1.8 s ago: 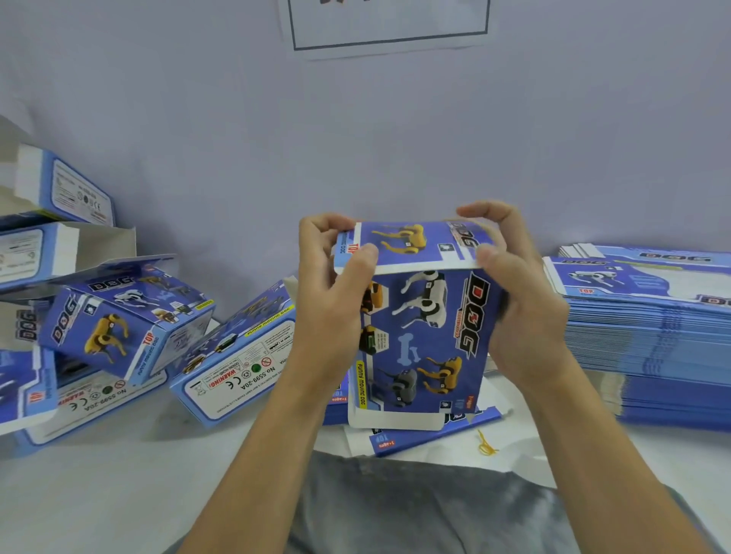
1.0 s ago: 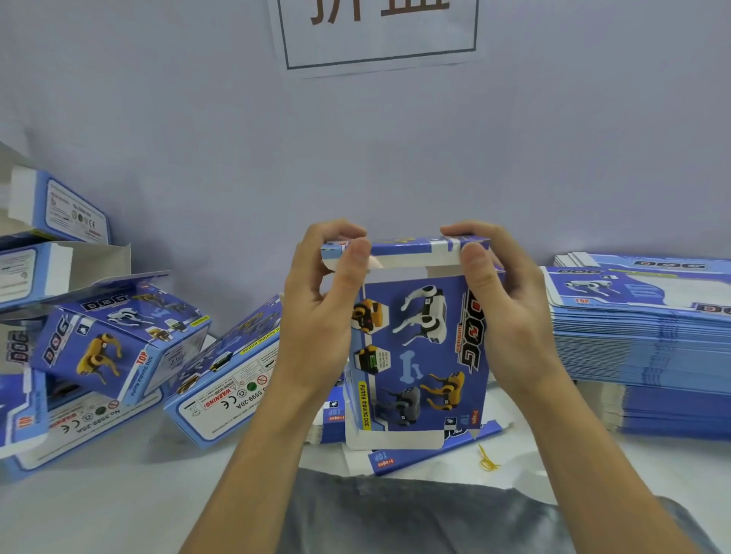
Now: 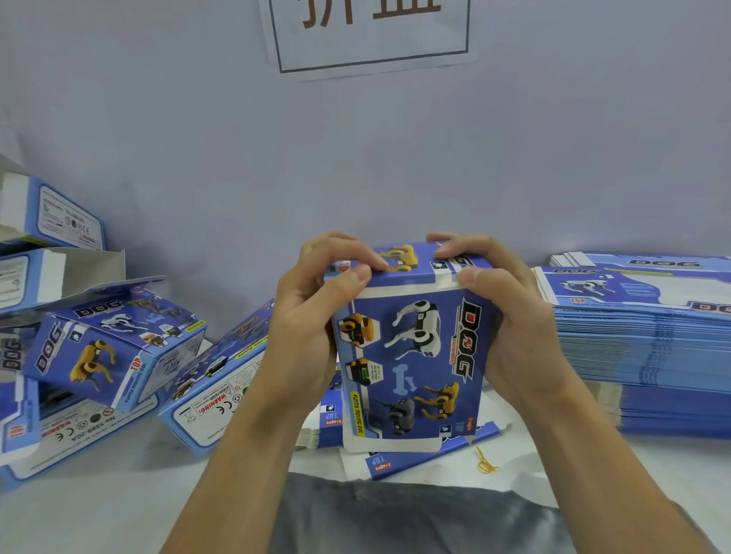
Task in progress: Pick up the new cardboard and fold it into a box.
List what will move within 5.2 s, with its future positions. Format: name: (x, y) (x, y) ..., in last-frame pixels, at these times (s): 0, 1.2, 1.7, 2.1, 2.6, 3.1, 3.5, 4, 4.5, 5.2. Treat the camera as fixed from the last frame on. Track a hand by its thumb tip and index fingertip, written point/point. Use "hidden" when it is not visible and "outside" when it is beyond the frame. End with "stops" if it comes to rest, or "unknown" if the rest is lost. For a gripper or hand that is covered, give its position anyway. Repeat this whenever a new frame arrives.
blue DOG toy box: (409, 346) (410, 343) (290, 238) (445, 230) (415, 361) (421, 408) (419, 410) (412, 404) (414, 408) outside
left hand: (363, 267)/(381, 268) (396, 289)/(398, 269) (231, 247)/(213, 272) (390, 280)/(386, 288) (368, 263)/(337, 235) (365, 280)/(387, 319) (351, 296)/(360, 272) (374, 325)/(373, 300) (397, 404)/(391, 343) (343, 334)/(327, 300)
right hand: (458, 278)/(442, 260) (446, 274)/(451, 281) (415, 279)/(403, 314) (458, 244)/(485, 243) (424, 292)/(450, 231) (445, 265)/(430, 317) (437, 296)/(425, 281) (438, 323)/(430, 300) (515, 280)/(498, 259) (474, 306)/(462, 293)

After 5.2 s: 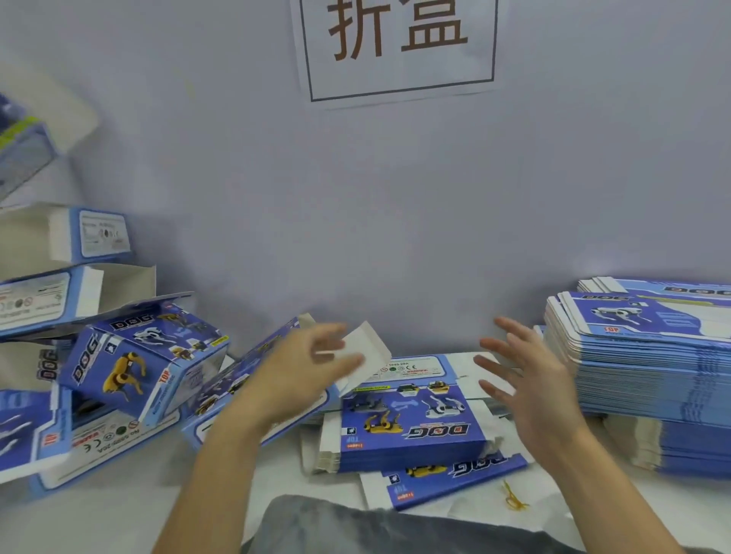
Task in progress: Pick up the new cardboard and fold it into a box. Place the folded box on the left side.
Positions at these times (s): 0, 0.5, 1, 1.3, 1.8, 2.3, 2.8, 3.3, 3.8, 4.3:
blue DOG toy box: (234, 388) (234, 388) (259, 392) (283, 368) (448, 347) (460, 396) hidden hidden hidden hidden
blue DOG toy box: (400, 408) (400, 408) (400, 408) (400, 408) (400, 408) (400, 408) (400, 408) (410, 405) (398, 336) (473, 347)
left hand: (368, 357)/(351, 321) (405, 438)/(404, 417) (334, 404)/(348, 329) (321, 385)/(276, 315) (401, 316)/(388, 275) (400, 411)/(426, 371) (378, 341)/(369, 308) (405, 453)/(403, 404) (368, 346)/(376, 345) (470, 381)/(464, 370)
right hand: (501, 332)/(488, 318) (474, 363)/(462, 350) (485, 354)/(473, 342) (481, 354)/(470, 342) (476, 335)/(453, 315) (579, 317)/(541, 314) (527, 339)/(501, 331) (488, 366)/(471, 357) (479, 372)/(459, 372) (492, 343)/(484, 345)

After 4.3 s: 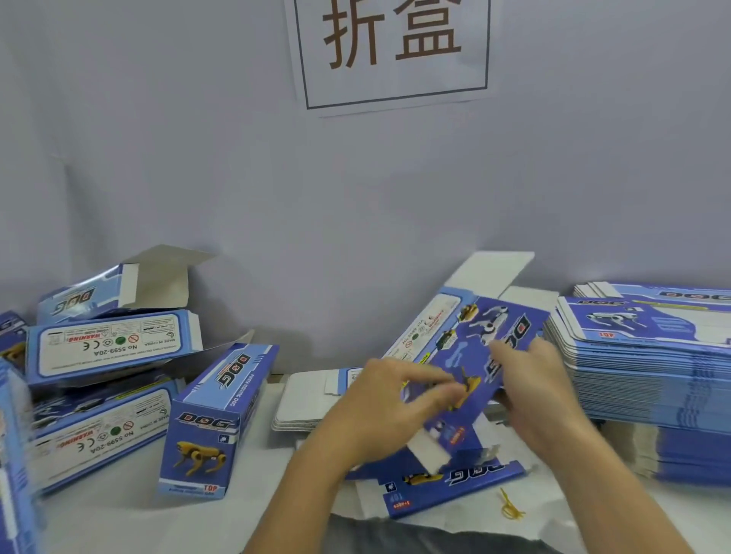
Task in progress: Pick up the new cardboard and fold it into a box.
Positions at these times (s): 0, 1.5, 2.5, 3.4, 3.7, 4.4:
blue DOG toy box: (468, 354) (478, 369) (442, 395) (440, 377) stops
left hand: (465, 388)/(460, 377) (428, 342)/(420, 296) (363, 297)/(378, 287) (386, 302)/(380, 266) (391, 300)/(388, 269) (377, 271)/(384, 237)
right hand: (488, 349)/(479, 351) (503, 299)/(517, 239) (487, 283)/(466, 254) (496, 284)/(461, 269) (484, 292)/(470, 268) (484, 267)/(463, 263)

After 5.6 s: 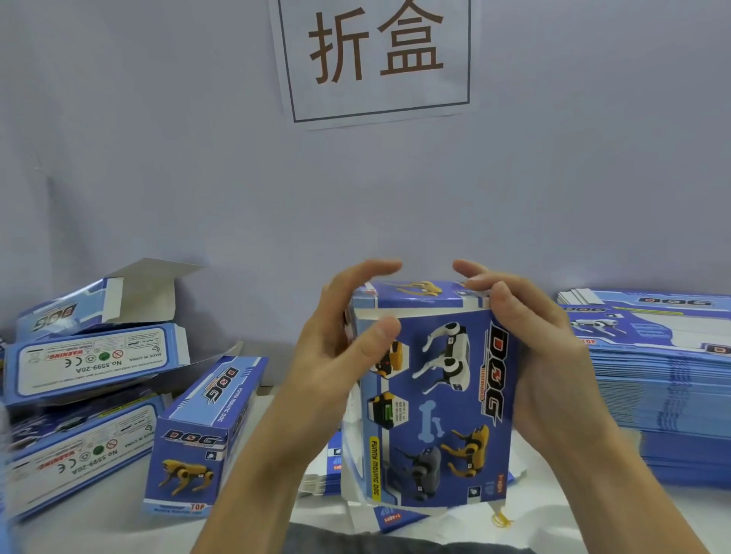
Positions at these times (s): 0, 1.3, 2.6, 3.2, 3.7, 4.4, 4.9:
blue DOG toy box: (432, 394) (430, 383) (416, 392) (423, 412) (413, 443) (410, 446) (448, 391)
left hand: (397, 309)/(396, 267) (377, 295)/(389, 285) (360, 315)/(333, 283) (384, 313)/(386, 311) (349, 329)/(341, 289) (367, 357)/(372, 332) (408, 451)/(408, 395)
right hand: (483, 289)/(474, 293) (482, 281)/(478, 260) (435, 319)/(418, 291) (440, 319)/(435, 299) (435, 336)/(430, 290) (445, 361)/(432, 331) (588, 304)/(541, 286)

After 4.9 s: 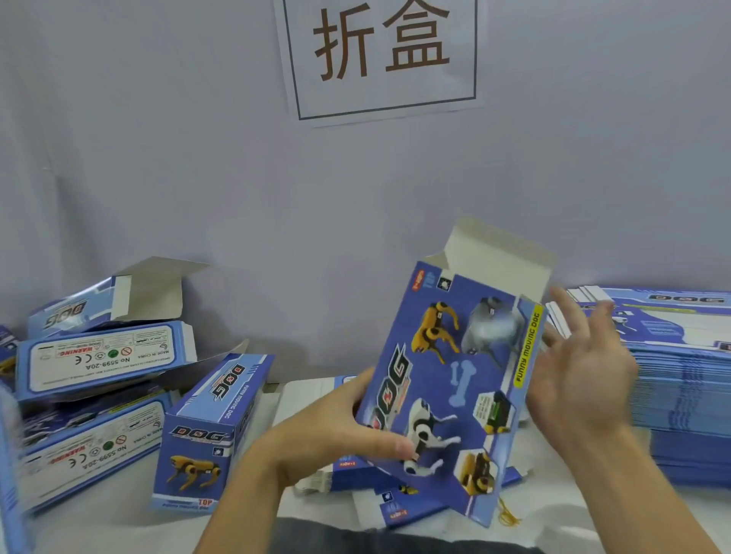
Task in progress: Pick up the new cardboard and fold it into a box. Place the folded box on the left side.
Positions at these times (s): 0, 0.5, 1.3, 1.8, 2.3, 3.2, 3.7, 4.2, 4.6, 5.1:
blue DOG toy box: (455, 388) (504, 470) hidden hidden hidden hidden hidden hidden hidden hidden
blue DOG toy box: (320, 397) (320, 397) (401, 416) (391, 407) (346, 271) (441, 315) (431, 315) (428, 319) (415, 274) (421, 314)
left hand: (414, 448)/(415, 392) (383, 475)/(417, 421) (406, 474)/(394, 410) (386, 435)/(391, 416) (284, 299)/(306, 311) (440, 352)/(387, 299) (420, 343)/(348, 284) (433, 337)/(381, 291) (436, 320)/(327, 279) (397, 343)/(394, 316)
right hand: (597, 301)/(549, 283) (519, 345)/(505, 331) (481, 375)/(462, 361) (483, 373)/(466, 358) (477, 348)/(469, 333) (470, 307)/(483, 276) (471, 313)/(493, 286) (450, 309)/(480, 266) (416, 283)/(433, 246) (481, 295)/(443, 279)

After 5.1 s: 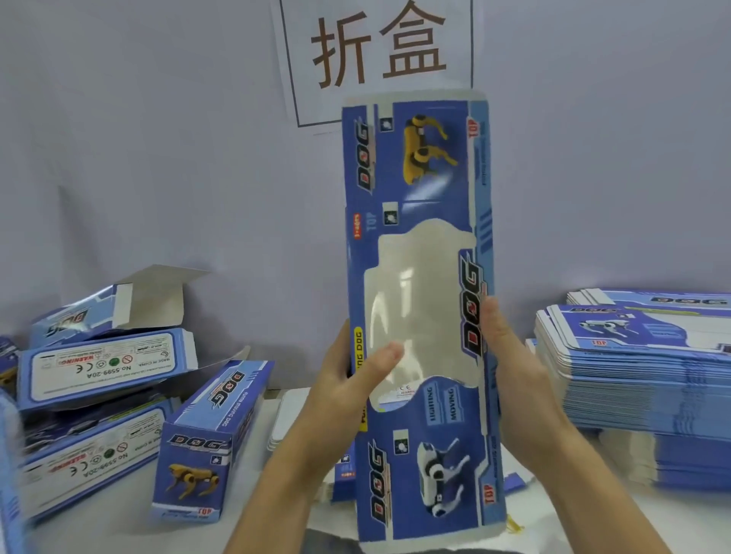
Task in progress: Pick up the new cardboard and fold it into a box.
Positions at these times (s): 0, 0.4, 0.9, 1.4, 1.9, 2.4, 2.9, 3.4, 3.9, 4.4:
blue DOG toy box: (420, 320) (399, 328) (433, 335) (457, 322) (361, 340) (391, 315) (419, 353) (456, 372) (410, 393) (415, 415)
left hand: (396, 349)/(392, 322) (364, 303)/(359, 295) (391, 305)/(394, 283) (399, 296)/(348, 269) (372, 284)/(378, 281) (348, 279)/(323, 273) (394, 301)/(383, 289) (429, 326)/(426, 301) (395, 303)/(328, 238) (320, 287)/(365, 301)
right hand: (479, 300)/(442, 284) (423, 333)/(427, 297) (468, 322)/(458, 285) (440, 293)/(485, 269) (378, 347)/(392, 267) (469, 296)/(453, 289) (477, 293)/(485, 237) (497, 276)/(549, 203) (428, 311)/(465, 227) (451, 268)/(414, 282)

